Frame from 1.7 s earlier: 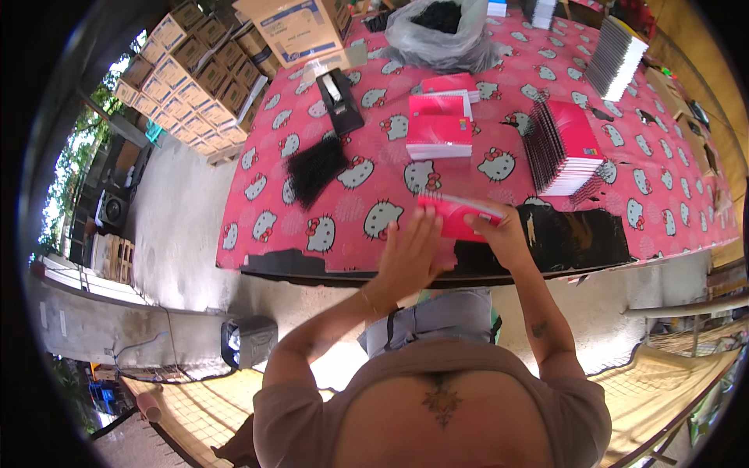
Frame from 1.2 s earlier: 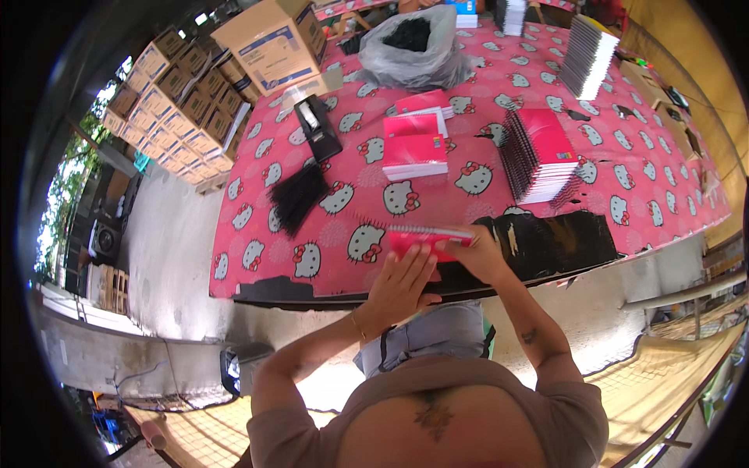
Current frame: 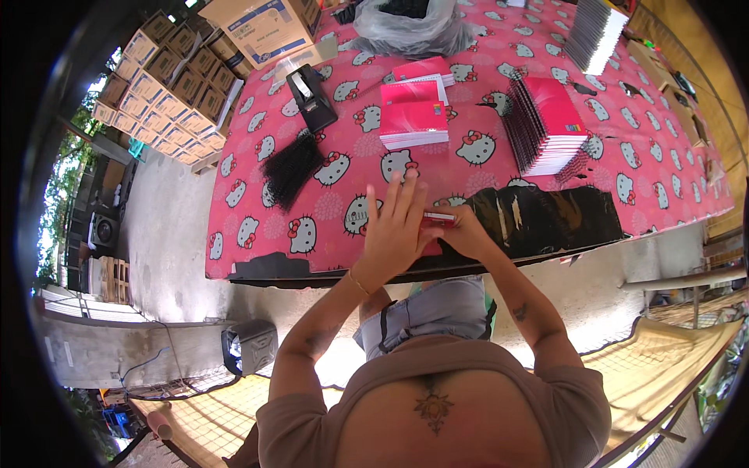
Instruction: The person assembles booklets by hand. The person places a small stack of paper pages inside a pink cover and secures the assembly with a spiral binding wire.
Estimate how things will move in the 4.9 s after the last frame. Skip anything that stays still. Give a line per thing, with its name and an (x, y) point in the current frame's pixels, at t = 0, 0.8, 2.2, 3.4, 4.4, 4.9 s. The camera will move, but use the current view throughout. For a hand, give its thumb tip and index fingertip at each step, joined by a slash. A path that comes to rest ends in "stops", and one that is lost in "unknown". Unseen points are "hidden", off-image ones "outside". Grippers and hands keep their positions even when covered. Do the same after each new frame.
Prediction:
pink booklet: (431, 225) (427, 213) (433, 229) (548, 94) (555, 102) (555, 102)
pink booklet: (413, 118) (413, 118) (413, 118) (418, 118) (430, 202) (427, 205)
black spiral binding wire: hidden (426, 201) (431, 217) hidden hidden hidden
left hand: (436, 234)/(422, 193) (449, 244)/(429, 194) (432, 224)/(426, 209) (411, 137)/(416, 124) (311, 177)/(303, 167) (312, 177)/(304, 169)
right hand: (426, 228)/(419, 211) (427, 215)/(420, 201) (456, 218)/(456, 211) (533, 121)/(547, 89) (437, 203)/(435, 190) (435, 210)/(432, 193)

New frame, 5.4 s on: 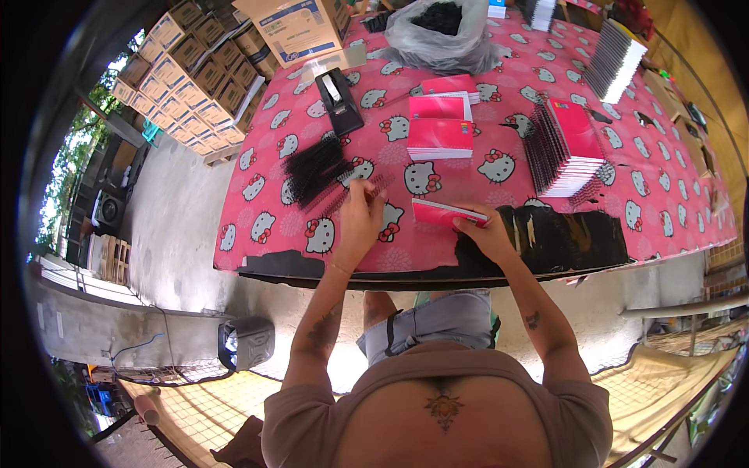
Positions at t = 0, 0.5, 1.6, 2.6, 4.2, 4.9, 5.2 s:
pink booklet: (448, 214) (449, 217) (450, 232) (455, 233) (447, 232) (469, 229) (576, 99)
black spiral binding wire: (367, 193) (389, 205) (385, 211) (411, 214) (436, 213) (460, 212) (551, 99)
left hand: (381, 195)/(373, 190) (405, 214)/(402, 204) (418, 227)/(416, 205) (452, 254)/(431, 202) (459, 224)/(457, 211) (463, 216)/(471, 207) (560, 125)/(574, 118)
right hand: (454, 222)/(450, 206) (456, 221)/(451, 205) (460, 234)/(455, 222) (451, 236)/(446, 222) (469, 230)/(462, 214) (486, 213)/(497, 204) (591, 162)/(604, 140)

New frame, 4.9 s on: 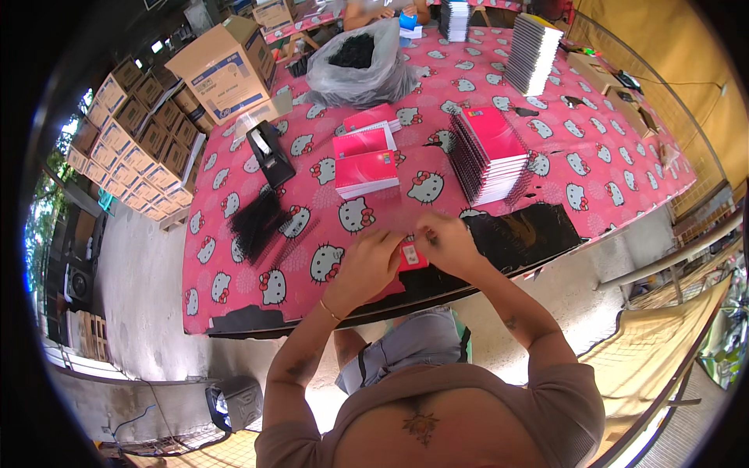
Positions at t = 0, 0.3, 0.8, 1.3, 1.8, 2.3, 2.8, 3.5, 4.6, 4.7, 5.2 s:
pink booklet: (406, 254) (488, 103) (493, 130) stops
pink booklet: (365, 170) (365, 170) (365, 170) (364, 167) (392, 229) (393, 238) (392, 241) (391, 247) (392, 264) (393, 255) (398, 255)
black spiral binding wire: (394, 240) (462, 111) (474, 137) (474, 137) (474, 137) hidden hidden hidden hidden hidden hidden
black spiral binding wire: (294, 245) (294, 245) (294, 245) (294, 245) (294, 245) (294, 230) (323, 254) (333, 241) (361, 258) (371, 249) (387, 247)
left hand: (397, 244)/(402, 233) (472, 134)/(484, 124) (421, 169)/(432, 152) (366, 192)/(370, 177) (375, 236)/(381, 211) (311, 225)/(308, 215) (350, 245)/(350, 238) (366, 245)/(359, 221) (391, 258)/(363, 216) (394, 263)/(366, 219) (407, 257)/(380, 216)
right hand: (420, 235)/(428, 224) (516, 160)/(526, 135) (549, 170)/(560, 148) (419, 216)/(420, 192) (404, 233)/(410, 205) (407, 242)/(407, 234) (404, 243)/(395, 231) (406, 248)/(397, 236) (392, 264)/(382, 250) (388, 265)/(378, 251) (393, 262)/(385, 251)

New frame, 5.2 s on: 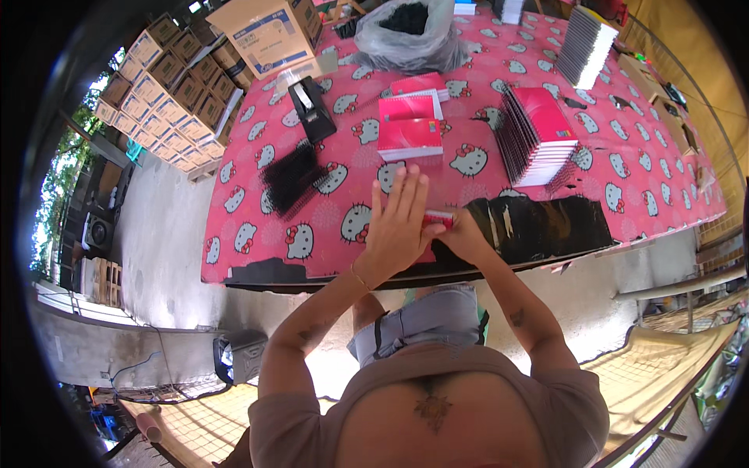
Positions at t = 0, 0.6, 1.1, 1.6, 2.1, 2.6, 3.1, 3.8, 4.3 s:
pink booklet: (433, 223) (406, 229) (418, 235) (421, 240) (424, 232) (535, 132) (551, 112) (545, 110) (545, 110)
pink booklet: (410, 135) (410, 135) (410, 135) (410, 135) (410, 135) (410, 135) (410, 135) (422, 133) (437, 165)
black spiral binding wire: (426, 213) (403, 216) (423, 222) (407, 221) (414, 220) (570, 117) (536, 113) hidden hidden
left hand: (441, 228)/(420, 182) (443, 256)/(422, 211) (426, 228)/(422, 208) (431, 227)/(430, 217) (430, 232)/(425, 218) (522, 104)/(532, 78) (533, 89)/(532, 84) (429, 131)/(428, 114) (422, 160)/(422, 152)
right hand: (426, 231)/(419, 219) (425, 230)/(415, 214) (422, 235)/(419, 216) (447, 228)/(443, 216) (441, 225)/(442, 220) (535, 145)/(536, 120) (568, 110)/(579, 95) (520, 127)/(531, 113) (451, 187)/(467, 155)

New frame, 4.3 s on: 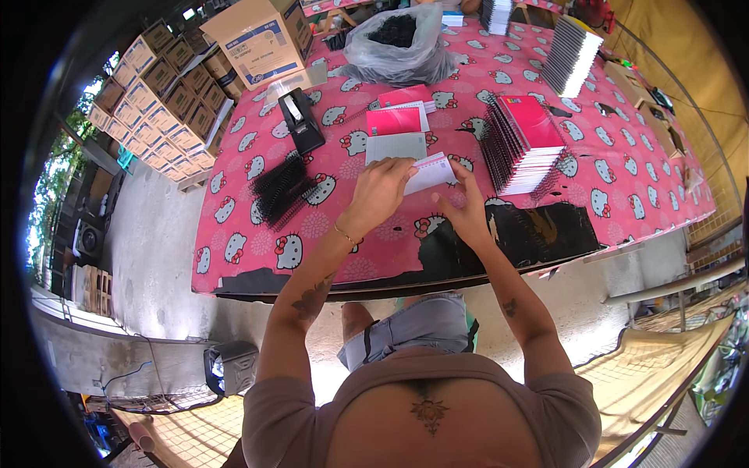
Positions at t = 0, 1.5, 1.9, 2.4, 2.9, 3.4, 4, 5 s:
pink booklet: (424, 174) (411, 221) (405, 223) (406, 224) (407, 235) (413, 236) (406, 249) (412, 239)
black spiral binding wire: hidden (303, 199) (311, 205) (347, 216) (351, 225) (350, 207) (381, 230) (392, 227)
black spiral binding wire: hidden hidden (287, 222) (311, 224) stops
left hand: (409, 170)/(409, 162) (324, 197)/(319, 190) (325, 202)/(320, 192) (364, 222)/(361, 214) (373, 234)/(372, 221) (407, 260)/(381, 220) (410, 251)/(379, 206) (422, 258)/(397, 208)
right hand: (438, 195)/(454, 164) (424, 224)/(419, 211) (416, 227)/(412, 213) (419, 226)/(414, 213) (422, 238)/(417, 227) (423, 234)/(420, 220) (410, 244)/(404, 228) (405, 236)/(403, 206)

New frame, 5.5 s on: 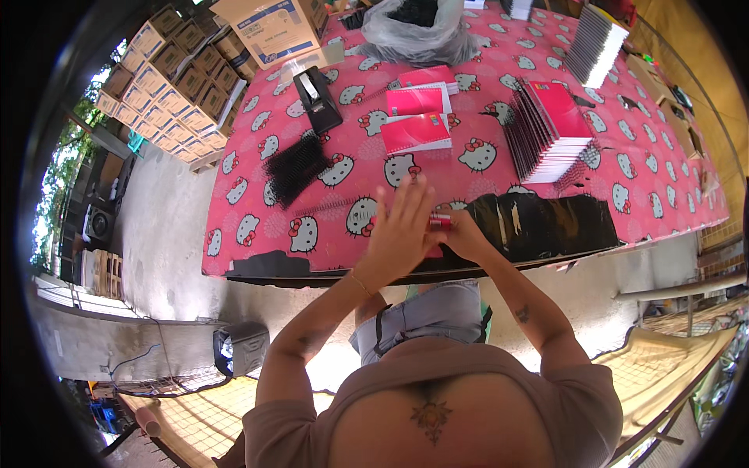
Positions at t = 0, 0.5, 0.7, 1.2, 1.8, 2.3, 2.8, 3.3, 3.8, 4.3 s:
pink booklet: (434, 229) (433, 232) (432, 235) (428, 235) (428, 238) (430, 239) (567, 78) (563, 113) stops
pink booklet: (415, 133) (415, 133) (415, 133) (415, 133) (415, 133) (415, 133) (415, 133) (415, 133) (423, 124) (444, 205)
black spiral binding wire: (431, 219) (434, 222) (407, 224) (409, 220) (414, 219) (418, 214) (536, 79) (542, 116) stops
left hand: (440, 241)/(426, 196) (443, 242)/(427, 197) (437, 247)/(429, 208) (433, 228)/(431, 204) (433, 226)/(434, 211) (429, 226)/(432, 215) (546, 104)/(559, 97) (530, 121)/(546, 108) (420, 150)/(422, 138) (426, 209)/(434, 185)
right hand: (427, 232)/(421, 218) (428, 232)/(422, 219) (425, 234)/(421, 220) (423, 234)/(419, 219) (443, 227)/(440, 213) (440, 220)/(448, 212) (573, 138)/(592, 118) (575, 149)/(594, 122) (499, 193)/(509, 166) (454, 209)/(463, 190)

